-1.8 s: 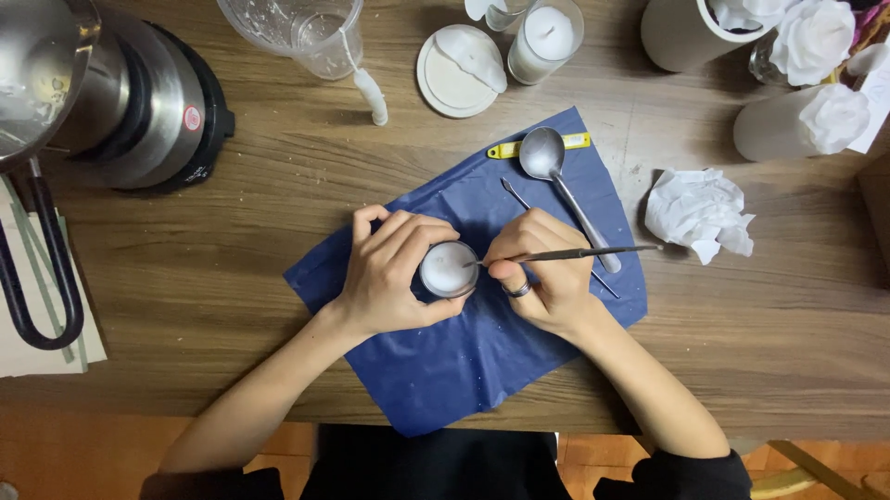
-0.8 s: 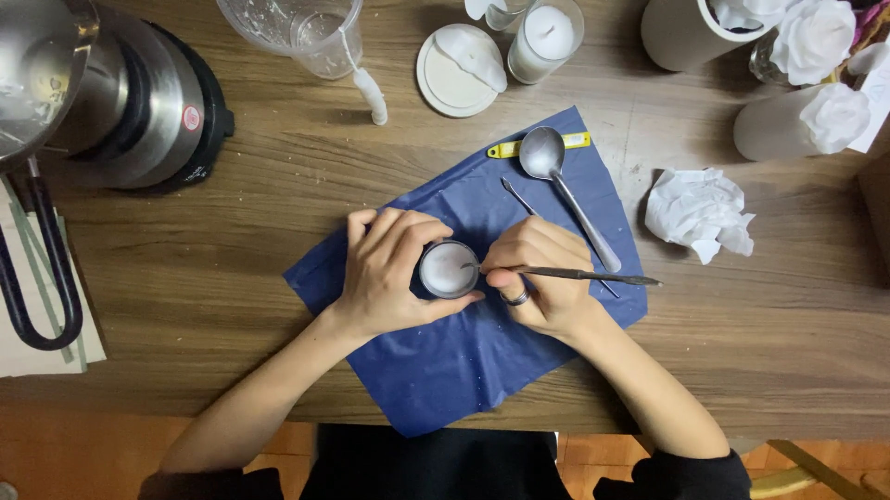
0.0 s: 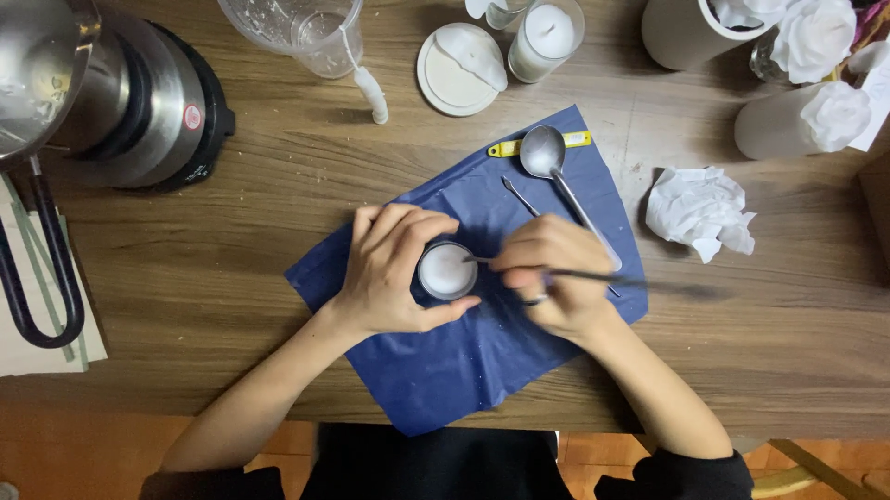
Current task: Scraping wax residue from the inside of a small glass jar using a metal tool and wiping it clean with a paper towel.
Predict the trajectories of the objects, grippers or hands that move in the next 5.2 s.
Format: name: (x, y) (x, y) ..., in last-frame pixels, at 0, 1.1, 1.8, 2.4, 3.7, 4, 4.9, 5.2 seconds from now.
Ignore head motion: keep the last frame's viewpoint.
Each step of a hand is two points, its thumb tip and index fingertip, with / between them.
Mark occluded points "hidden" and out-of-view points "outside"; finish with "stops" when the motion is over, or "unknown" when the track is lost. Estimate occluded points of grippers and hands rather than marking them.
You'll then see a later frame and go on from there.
long double-ended metal scraping tool: (577, 275) (556, 269) (577, 265) (547, 308) (555, 235) (551, 229) (554, 239) (552, 243)
left hand: (473, 294)/(458, 228) (477, 285)/(459, 242) (476, 291)/(474, 237) (486, 290)/(467, 237) (469, 298)/(474, 223) (475, 296)/(462, 227) (464, 287)/(469, 233) (465, 286)/(469, 232)
right hand: (511, 273)/(498, 269) (481, 270)/(480, 271) (508, 275)/(499, 274) (476, 291)/(479, 284) (482, 256)/(475, 261) (481, 252)/(470, 258) (484, 256)/(476, 270) (487, 259)/(476, 272)

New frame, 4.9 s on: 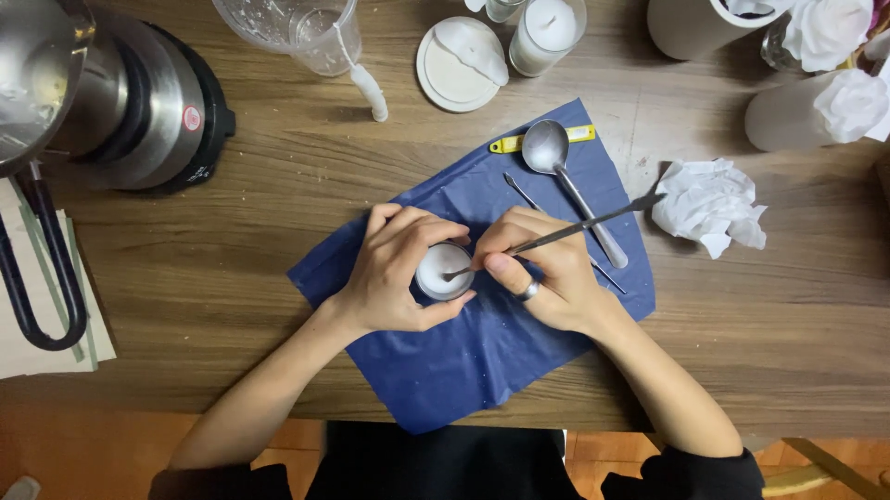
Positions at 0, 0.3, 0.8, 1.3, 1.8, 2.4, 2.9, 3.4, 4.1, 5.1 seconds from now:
small glass jar with white candle: (445, 271) (443, 271) (445, 272) (445, 270) (448, 266) (445, 263) (446, 264) (446, 267) (447, 268) (408, 266)
long double-ended metal scraping tool: (553, 236) (551, 240) (551, 237) (563, 240) (562, 246) (567, 263) (561, 281) (726, 203) (661, 211) hidden
left hand: (464, 285)/(468, 231) (465, 285)/(468, 230) (468, 283)/(468, 230) (473, 293)/(460, 226) (472, 284)/(459, 226) (471, 287)/(456, 218) (470, 283)/(457, 226) (469, 287)/(457, 261) (474, 304)/(464, 252) (339, 211)/(438, 236)
right hand: (482, 255)/(475, 268) (484, 257)/(475, 270) (484, 252)/(472, 261) (493, 254)/(484, 265) (496, 255)/(481, 263) (497, 267)/(483, 268) (496, 282)/(487, 280) (710, 195)/(653, 215) (592, 220)/(560, 233) (611, 179)/(588, 136)

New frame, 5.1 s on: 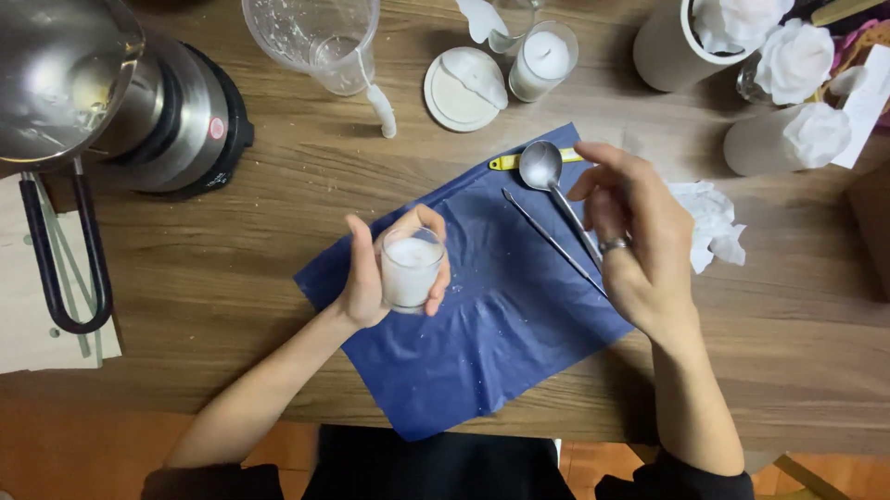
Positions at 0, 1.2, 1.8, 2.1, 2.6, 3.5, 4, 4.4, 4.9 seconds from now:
small glass jar with white candle: (410, 271) (405, 241) (416, 235) (423, 255) (419, 260) (417, 229) (407, 233) (405, 235) (401, 246)
long double-ended metal scraping tool: hidden (592, 259) (586, 275) (555, 282) (547, 290) (551, 266) (551, 267) (551, 267) (542, 272)
left hand: (349, 217)/(439, 245) (382, 207)/(406, 214) (451, 268)/(413, 204) (465, 300)/(424, 216) (418, 273)/(427, 219) (434, 249)/(413, 199) (432, 259)/(401, 204) (421, 255)/(398, 208) (428, 271)/(395, 218)
right hand: (599, 194)/(578, 154) (525, 245)/(485, 210) (492, 256)/(503, 267) (481, 284)/(474, 284) (469, 294)/(462, 294) (486, 257)/(486, 256) (484, 254)/(483, 255) (483, 256)/(484, 257) (473, 272)/(481, 259)

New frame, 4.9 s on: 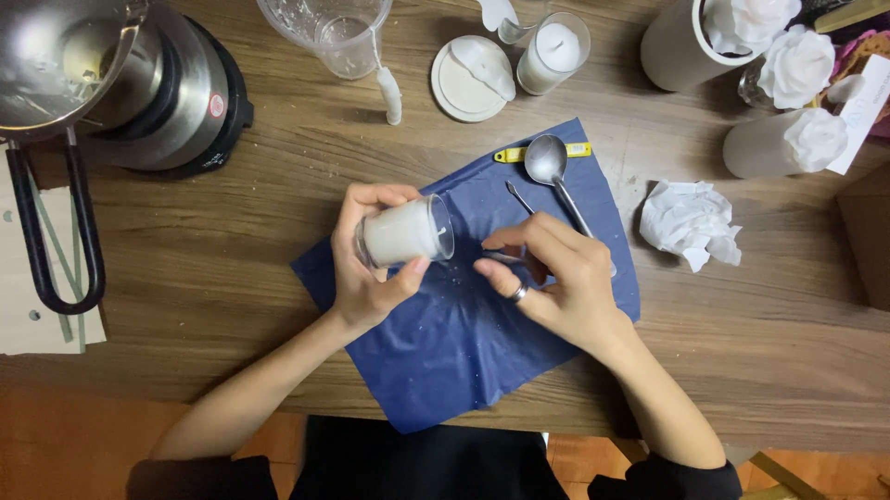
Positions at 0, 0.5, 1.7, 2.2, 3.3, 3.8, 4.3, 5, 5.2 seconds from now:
small glass jar with white candle: (405, 233) (411, 261) (427, 280) (420, 267) (428, 255) (441, 266) (436, 241) (416, 278) (422, 279)
long double-ended metal scraping tool: (548, 264) (555, 291) (543, 294) (561, 296) (518, 251) (511, 258) (513, 252) (501, 256) hidden
left hand: (432, 260)/(399, 206) (451, 285)/(406, 229) (473, 317)/(433, 256) (454, 296)/(416, 240) (401, 278)/(418, 236) (389, 252)/(469, 223) (392, 217)/(465, 202) (375, 286)/(460, 265) (384, 289)/(462, 258)
right hand: (478, 262)/(486, 249) (481, 281)/(474, 273) (472, 306)/(474, 293) (491, 281)/(509, 269) (515, 260)/(490, 214) (504, 270)/(480, 224) (511, 266)/(488, 221) (502, 271)/(479, 228) (505, 270)/(481, 225)

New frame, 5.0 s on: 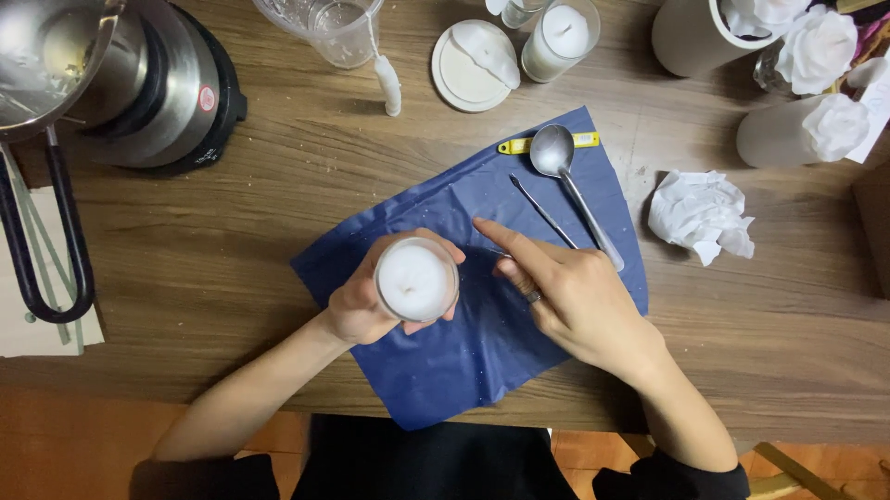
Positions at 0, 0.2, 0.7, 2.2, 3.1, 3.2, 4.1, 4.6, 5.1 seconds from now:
small glass jar with white candle: (416, 279) (421, 281) (434, 244) (428, 252) stops
long double-ended metal scraping tool: (503, 254) hidden hidden (555, 266) (549, 273) (549, 273) (543, 283) (546, 286) (551, 292)
left hand: (372, 290)/(461, 263) (381, 293)/(463, 257) (453, 283)/(421, 217) (433, 250)/(434, 219) (432, 254)/(424, 215) (432, 250)/(426, 213) (429, 254)/(423, 217) (431, 258)/(422, 217) (439, 264)/(427, 221)
right hand: (505, 270)/(480, 225) (508, 268)/(483, 222) (570, 267)/(533, 211) (486, 273)/(488, 278) (485, 274)/(481, 276) (485, 274)/(481, 278) (487, 278)/(475, 280) (486, 281)/(477, 281) (487, 286)/(478, 288)

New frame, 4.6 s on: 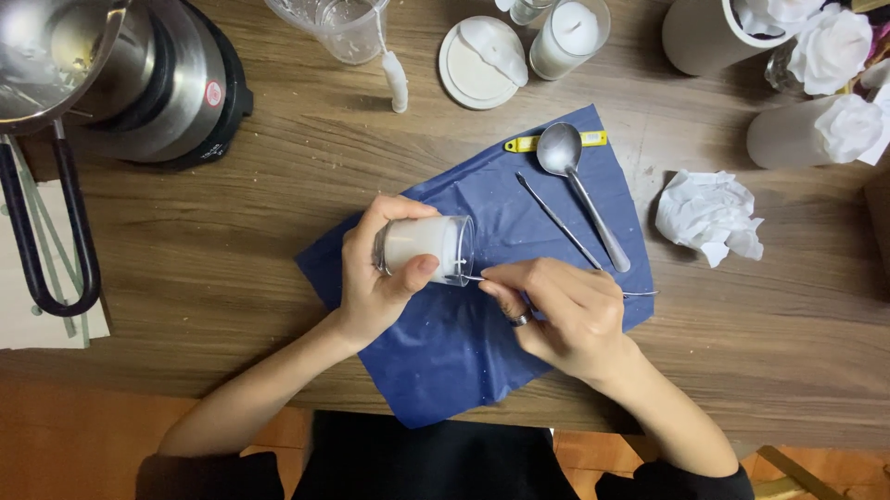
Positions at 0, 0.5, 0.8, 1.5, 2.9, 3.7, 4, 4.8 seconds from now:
long double-ended metal scraping tool: (551, 285) (555, 291) (556, 290) (558, 288) (549, 294) (550, 294) (574, 295) (555, 310)
left hand: (435, 255)/(427, 214) (442, 262)/(431, 218) (442, 260)/(431, 220) (416, 232)/(422, 204) (430, 253)/(430, 221) (426, 247)/(431, 216) (398, 260)/(411, 216) (397, 252)/(417, 226)
right hand: (490, 279)/(481, 279) (491, 284)/(482, 286) (494, 283)/(484, 287) (497, 280)/(488, 281) (489, 285)/(478, 284) (492, 283)/(478, 281) (514, 285)/(503, 287) (513, 312)/(490, 307)

